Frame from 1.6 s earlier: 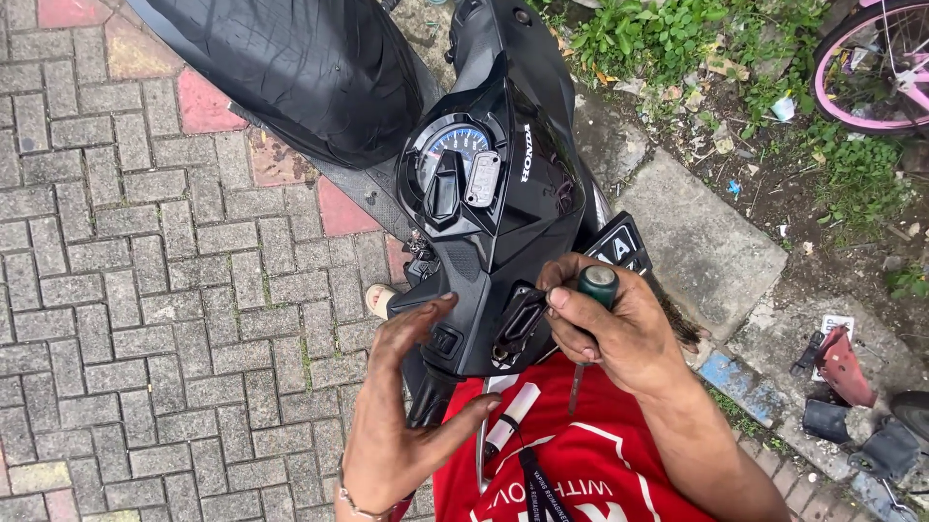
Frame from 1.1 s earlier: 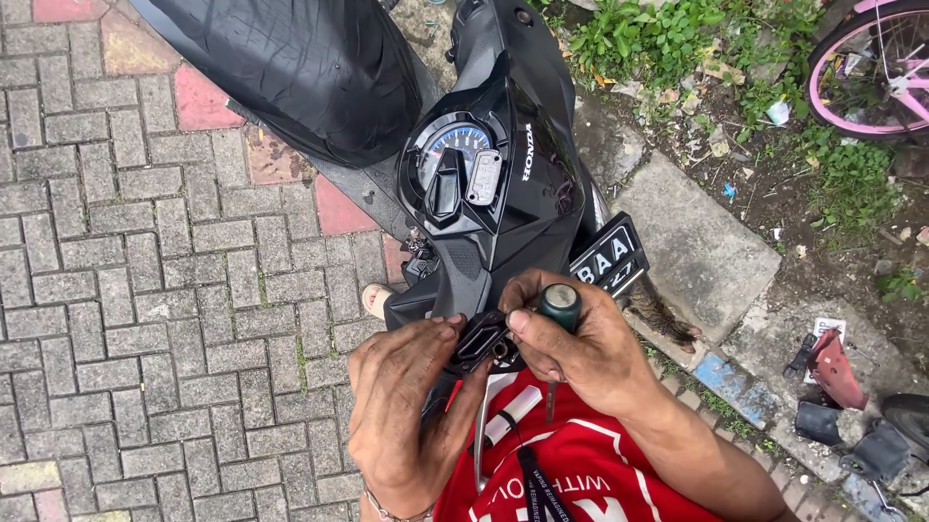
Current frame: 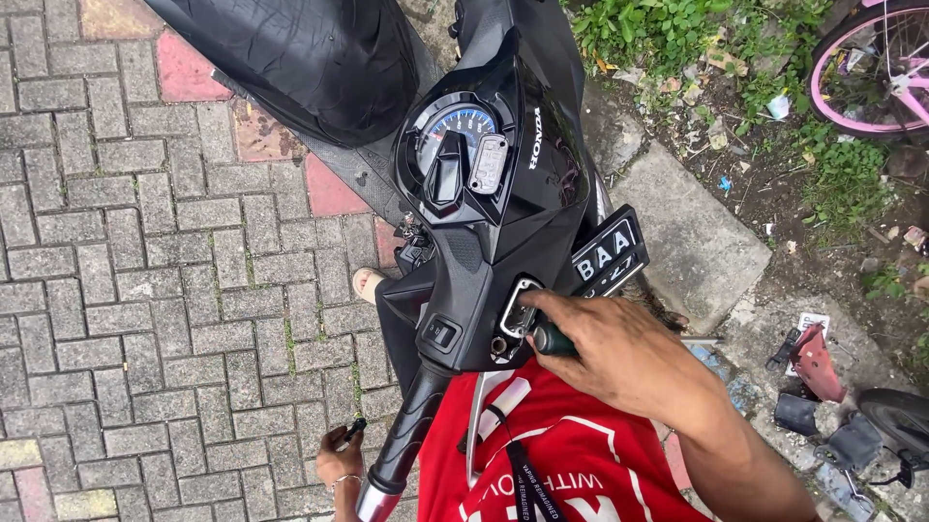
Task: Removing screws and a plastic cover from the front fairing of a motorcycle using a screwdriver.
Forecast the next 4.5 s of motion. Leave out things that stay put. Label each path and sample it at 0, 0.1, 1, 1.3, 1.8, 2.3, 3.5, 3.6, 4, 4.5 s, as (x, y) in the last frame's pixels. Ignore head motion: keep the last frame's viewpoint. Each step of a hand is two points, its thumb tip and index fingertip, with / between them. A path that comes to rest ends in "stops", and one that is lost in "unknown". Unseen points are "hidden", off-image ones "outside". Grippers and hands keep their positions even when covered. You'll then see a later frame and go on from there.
green-handled screwdriver: (581, 339) (581, 339) (557, 336) (555, 326) (567, 340) (580, 326) (575, 342) (583, 342) (580, 348) (609, 333)
black rubber reservoir diaphragm: (353, 431) (356, 433) (362, 423) (366, 420) stops
left hand: (361, 432)/(347, 428) (363, 435)/(350, 433) (369, 426)/(354, 422) (372, 423)/(358, 417) (370, 412)/(358, 407) (365, 412)/(352, 407) (370, 415)/(356, 408) stops

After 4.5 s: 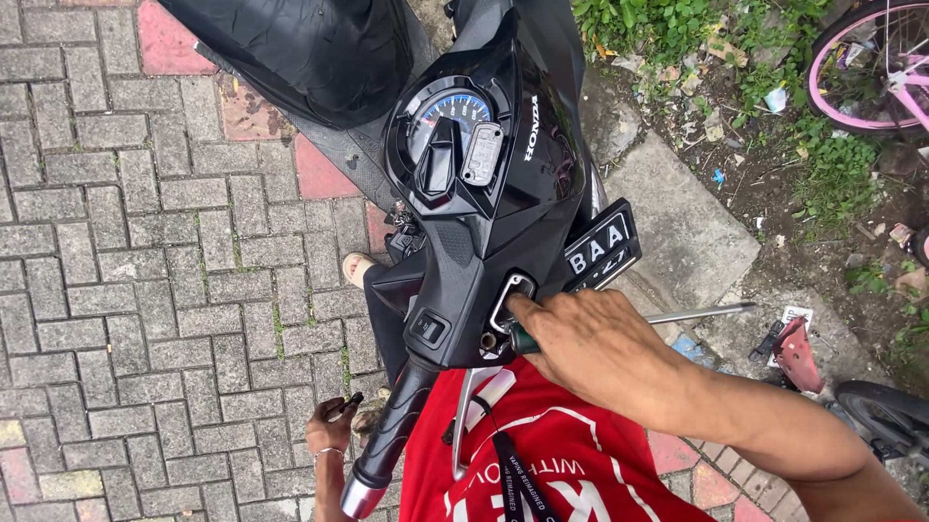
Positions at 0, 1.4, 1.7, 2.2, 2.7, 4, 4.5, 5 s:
green-handled screwdriver: (595, 329) (597, 318) (638, 314) (604, 334) (604, 327) (627, 364) (584, 384) (555, 350)
black rubber reservoir diaphragm: (350, 403) (357, 385) (350, 398) (349, 391) (354, 396) (342, 390) hidden hidden
left hand: (356, 407)/(343, 401) (361, 391)/(350, 385) (355, 402)/(342, 394) (355, 396)/(344, 390) (358, 399)/(347, 395) (345, 396)/(333, 388) (341, 399)/(331, 392) (336, 405)/(336, 395)
right hand: (531, 353)/(523, 304) (557, 357)/(509, 304) (580, 330)/(565, 301) (550, 373)/(513, 314) (530, 365)/(509, 305) (574, 374)/(559, 340) (536, 398)/(531, 316) (535, 384)/(512, 322)

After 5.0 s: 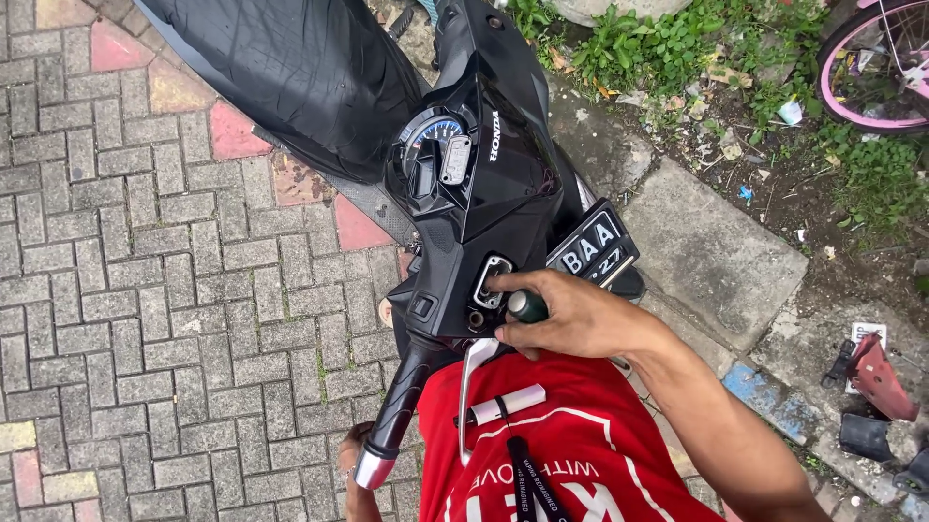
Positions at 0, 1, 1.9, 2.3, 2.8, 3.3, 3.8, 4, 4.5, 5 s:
green-handled screwdriver: (527, 307) (545, 296) (609, 219) (528, 242) (560, 277) (543, 277) (527, 295) (534, 284) (558, 250) (551, 246)
left hand: (369, 425)/(369, 416) (366, 437)/(370, 427) (393, 425)/(386, 423) (404, 420)/(395, 420) (394, 413)/(387, 411) (392, 410)/(384, 407) (386, 414)/(376, 412) (387, 418)/(376, 418) (357, 444)/(368, 442) (368, 468)/(378, 464)
right hand: (506, 333)/(491, 290) (507, 303)/(519, 305) (558, 246)/(561, 247) (490, 259)/(471, 245) (543, 300)/(512, 274) (524, 275)/(496, 267) (553, 283)/(489, 265) (543, 261)/(489, 268) (535, 272)/(498, 269) (530, 275)/(488, 268)

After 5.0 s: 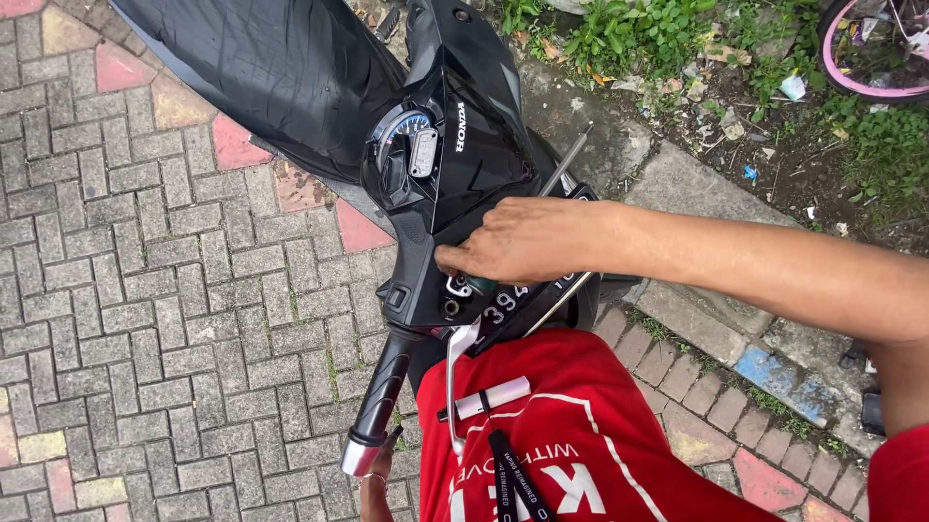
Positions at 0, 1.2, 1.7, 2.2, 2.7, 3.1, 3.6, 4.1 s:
green-handled screwdriver: (515, 236) (548, 215) (551, 236) (518, 283) (539, 273) (541, 335) (512, 294) (502, 301)
black rubber reservoir diaphragm: (393, 436) hidden hidden hidden (386, 416) hidden hidden hidden
right hand: (497, 266)/(455, 261) (521, 262)/(485, 263) (541, 268)/(487, 230) (489, 292)/(460, 266) (492, 284)/(503, 278) (491, 350)/(495, 338) (474, 290)/(458, 248) (468, 310)/(457, 279)

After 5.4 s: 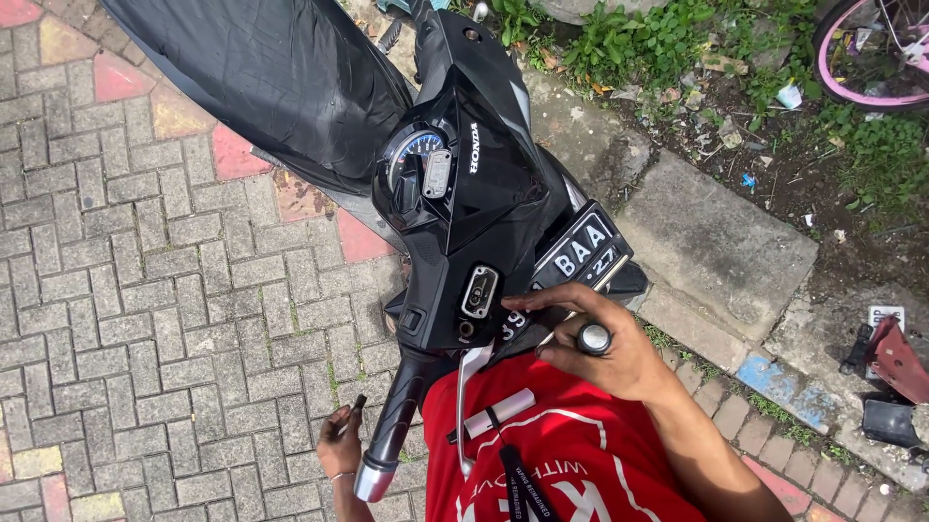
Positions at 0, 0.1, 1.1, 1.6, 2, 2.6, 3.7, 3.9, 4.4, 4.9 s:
green-handled screwdriver: (592, 341) (605, 337) (637, 352) (621, 351) (625, 345) (617, 338) (619, 336) (630, 343) (629, 361) (611, 396)
black rubber reservoir diaphragm: (356, 407) (319, 381) (478, 318) (471, 303) (479, 290) stops
left hand: (358, 415)/(349, 410) (323, 396)/(311, 388) (468, 345)/(462, 304) (455, 330)/(454, 323) (476, 304)/(475, 308) (490, 315)/(486, 303) (516, 339)/(494, 272) (516, 336)/(496, 261) (519, 340)/(495, 264) (520, 351)/(482, 289)
right hand: (539, 351)/(551, 337) (560, 329)/(546, 302) (591, 332)/(580, 313) (572, 336)/(560, 320) (575, 331)/(563, 316) (568, 332)/(558, 319) (571, 332)/(558, 316) (580, 329)/(569, 315) (576, 346)/(562, 328) (570, 373)/(545, 340)

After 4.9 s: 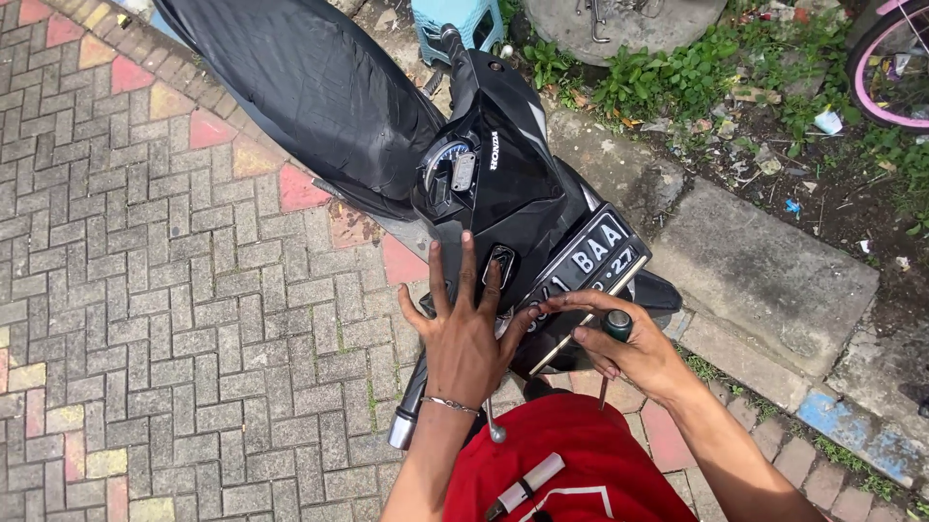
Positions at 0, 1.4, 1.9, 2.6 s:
green-handled screwdriver: (613, 348) outside outside (601, 473)
left hand: (532, 311)/(499, 257) outside (334, 476)/(334, 462) (447, 125)/(444, 107)
right hand: (575, 327)/(554, 302) outside outside (581, 430)/(577, 425)

